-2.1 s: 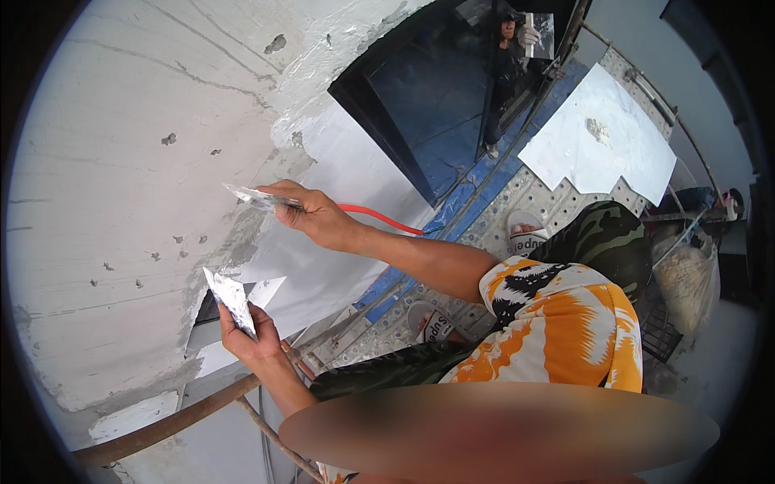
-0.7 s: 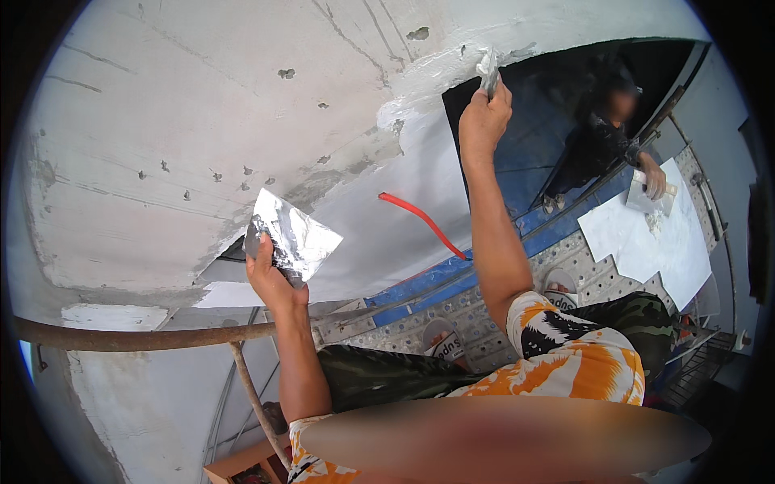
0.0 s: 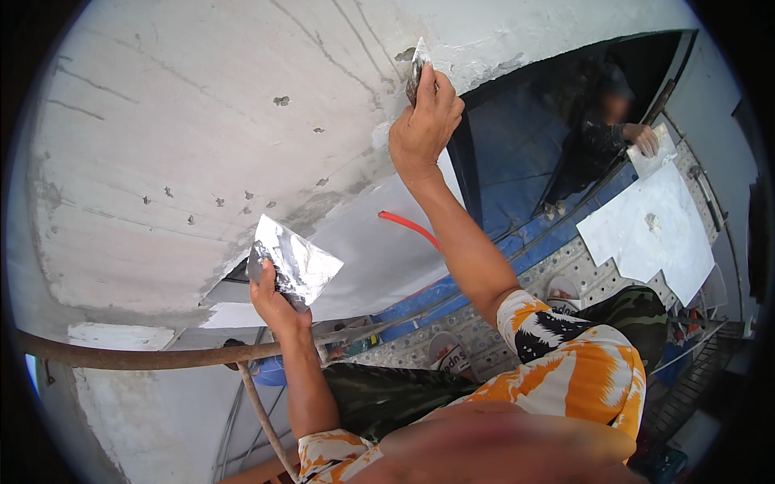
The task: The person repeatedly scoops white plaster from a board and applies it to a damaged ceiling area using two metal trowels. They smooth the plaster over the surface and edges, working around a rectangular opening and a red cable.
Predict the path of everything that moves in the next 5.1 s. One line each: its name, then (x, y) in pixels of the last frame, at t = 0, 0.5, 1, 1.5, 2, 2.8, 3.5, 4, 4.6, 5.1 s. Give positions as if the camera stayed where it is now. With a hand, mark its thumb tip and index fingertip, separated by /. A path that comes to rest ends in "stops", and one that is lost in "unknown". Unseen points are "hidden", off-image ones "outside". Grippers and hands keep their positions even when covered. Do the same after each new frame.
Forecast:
flat metal plastering trowel: (292, 263) (296, 261) (297, 269) (318, 264) (292, 240) (348, 213) (313, 218) (309, 225) (290, 244) (392, 224)
flat metal plastering trowel: (418, 70) (386, 62) (398, 103) (345, 252) (387, 218) (404, 167) (341, 239) (369, 190) (394, 227) (427, 216)
left hand: (266, 261)/(267, 245) (268, 260)/(268, 246) (267, 270)/(268, 254) (298, 258)/(307, 248) (304, 267)/(294, 244) (356, 230)/(365, 213) (299, 227)/(299, 223) (279, 237)/(281, 227) (258, 256)/(258, 243) (386, 246)/(386, 224)
right hand: (410, 104)/(420, 66) (392, 99)/(398, 61) (392, 127)/(392, 95) (372, 256)/(339, 253) (382, 208)/(362, 214) (390, 167)/(374, 166) (349, 241)/(322, 233) (368, 201)/(344, 195) (396, 198)/(381, 201) (434, 199)/(412, 199)

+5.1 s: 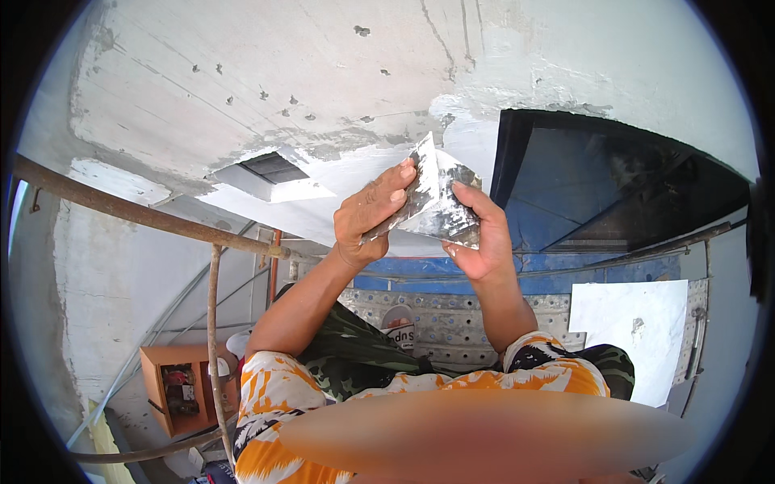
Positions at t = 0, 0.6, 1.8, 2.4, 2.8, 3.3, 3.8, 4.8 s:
flat metal plastering trowel: (408, 190) (387, 187) (373, 194) (373, 202) (365, 206) (350, 188) (309, 184) (323, 173)
flat metal plastering trowel: (444, 200) (608, 124) (613, 122) (498, 99) (537, 85) (371, 207) (607, 116) (418, 164)
left hand: (393, 206)/(402, 188) (375, 200)/(374, 181) (360, 206)/(358, 185) (359, 215)/(357, 194) (351, 221)/(347, 198) (331, 180)/(346, 179) (290, 169)/(305, 167) (303, 159)/(317, 149)
right hand: (459, 188)/(440, 177) (590, 137)/(607, 128) (600, 131)/(618, 118) (492, 107)/(494, 84) (523, 103)/(542, 80) (399, 215)/(379, 205) (581, 121)/(604, 106) (432, 190)/(418, 174)

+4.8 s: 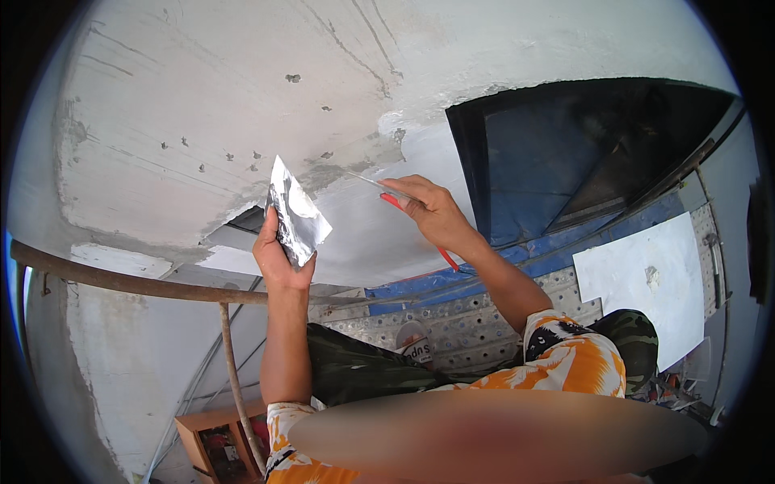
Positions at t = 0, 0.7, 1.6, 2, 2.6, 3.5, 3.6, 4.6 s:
flat metal plastering trowel: (295, 215) (324, 198) (324, 220) (327, 215) (328, 223) stops
flat metal plastering trowel: (378, 184) (549, 127) (580, 87) (523, 69) (563, 79) (504, 32) (516, 45) (475, 45)
left hand: (273, 207)/(284, 195) (319, 214)/(315, 197) (311, 228)/(306, 214) (312, 225)/(307, 211) (314, 230)/(307, 218) stops
right hand: (398, 205)/(380, 193) (546, 130)/(543, 122) (566, 93)/(578, 83) (523, 90)/(535, 70) (546, 90)/(564, 74) (515, 64)/(524, 34) (529, 72)/(536, 42) (491, 73)/(501, 45)

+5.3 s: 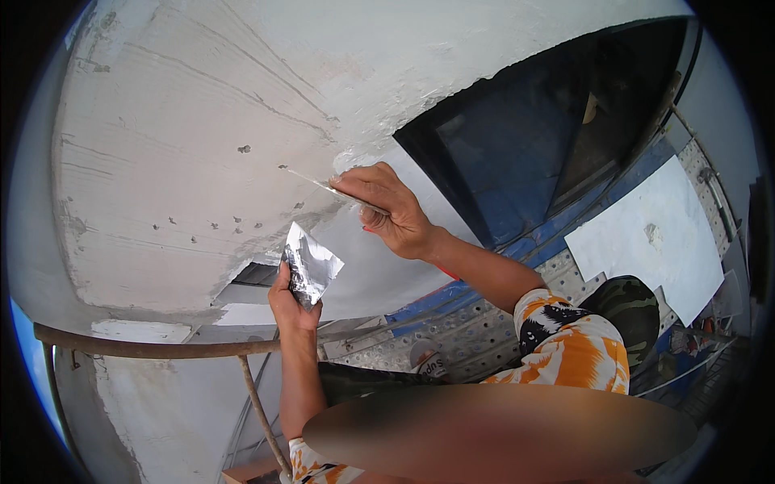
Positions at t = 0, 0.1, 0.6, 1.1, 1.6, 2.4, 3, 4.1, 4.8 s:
flat metal plastering trowel: (309, 264) (308, 260) (282, 278) (293, 274) (296, 272) (309, 263) (258, 283) (340, 254) (277, 276)
flat metal plastering trowel: (339, 194) (320, 276) (548, 78) (544, 97) (522, 99) (453, 133) (477, 117) (383, 220) (564, 168)
left hand: (282, 264)/(293, 252) (290, 264)/(300, 255) (257, 274)/(269, 261) (266, 268)/(277, 255) (269, 265)/(281, 251) (287, 262)/(298, 252) (241, 278)/(248, 273) (332, 276)/(334, 255) (259, 272)/(267, 261)
right hand: (355, 212)/(335, 185) (346, 271)/(315, 258) (539, 94)/(547, 82) (535, 99)/(546, 92) (511, 102)/(525, 93) (444, 159)/(439, 143) (481, 123)/(478, 114) (386, 206)/(372, 202) (585, 181)/(572, 169)

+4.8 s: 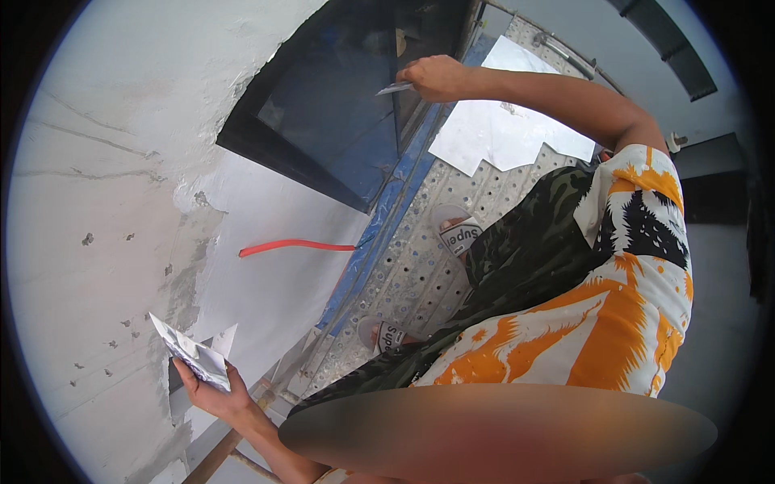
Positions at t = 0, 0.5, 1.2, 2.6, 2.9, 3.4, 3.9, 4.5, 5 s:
flat metal plastering trowel: (194, 356) (186, 340) (219, 306) (290, 206) (401, 114) (380, 135) (280, 168) (279, 171) (309, 167)
flat metal plastering trowel: (396, 88) (520, 129) (516, 113) (529, 118) (507, 86) (435, 114) (527, 86) (521, 108) (500, 104)
left hand: (177, 363)/(176, 348) (164, 343)/(167, 322) (190, 308)/(197, 287) (254, 206)/(263, 193) (372, 113)/(376, 108) (348, 137)/(358, 125) (260, 169)/(272, 143) (255, 169)/(272, 152) (291, 164)/(300, 149)
right hand: (422, 89)/(404, 85) (534, 132)/(522, 124) (528, 120)/(516, 115) (534, 119)/(531, 112) (524, 92)/(513, 76) (455, 120)/(429, 112) (532, 90)/(525, 86) (530, 112)/(522, 106) (507, 106)/(500, 104)

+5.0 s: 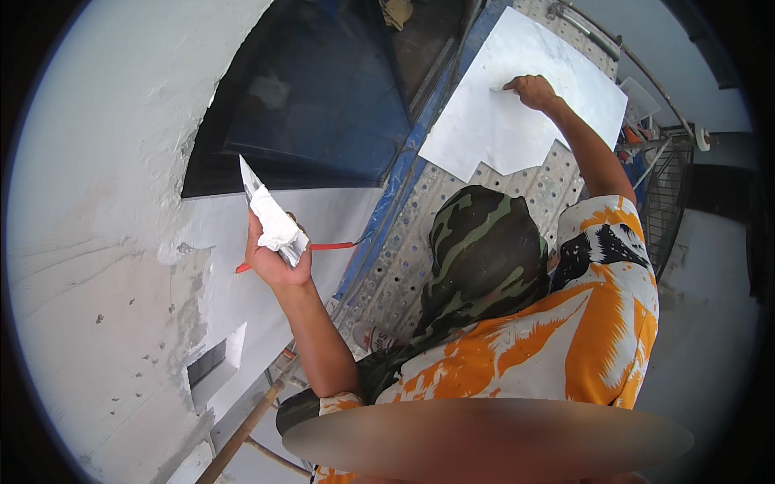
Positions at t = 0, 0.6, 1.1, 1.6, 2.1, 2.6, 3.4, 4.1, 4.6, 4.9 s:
flat metal plastering trowel: (271, 215) (289, 218) (416, 147) (408, 147) (274, 212) (291, 216) (307, 196) (232, 218) (200, 238) (286, 212)
flat metal plastering trowel: (507, 88) (506, 81) (518, 119) (487, 127) (526, 77) (519, 67) (325, 172) (347, 173) (318, 135) (307, 121)
left hand: (253, 215)/(260, 198) (262, 217)/(271, 196) (388, 143)/(401, 131) (383, 137)/(397, 123) (241, 204)/(252, 183) (260, 211)/(271, 190) (276, 195)/(281, 180) (213, 238)/(209, 219) (210, 265)/(201, 236) (314, 232)/(281, 224)
right hand: (516, 91)/(508, 88) (515, 83)/(506, 82) (525, 130)/(514, 114) (507, 138)/(482, 125) (535, 84)/(528, 79) (532, 76)/(520, 69) (356, 152)/(314, 168) (343, 157)/(336, 157) (321, 116)/(314, 119) (305, 117)/(293, 125)

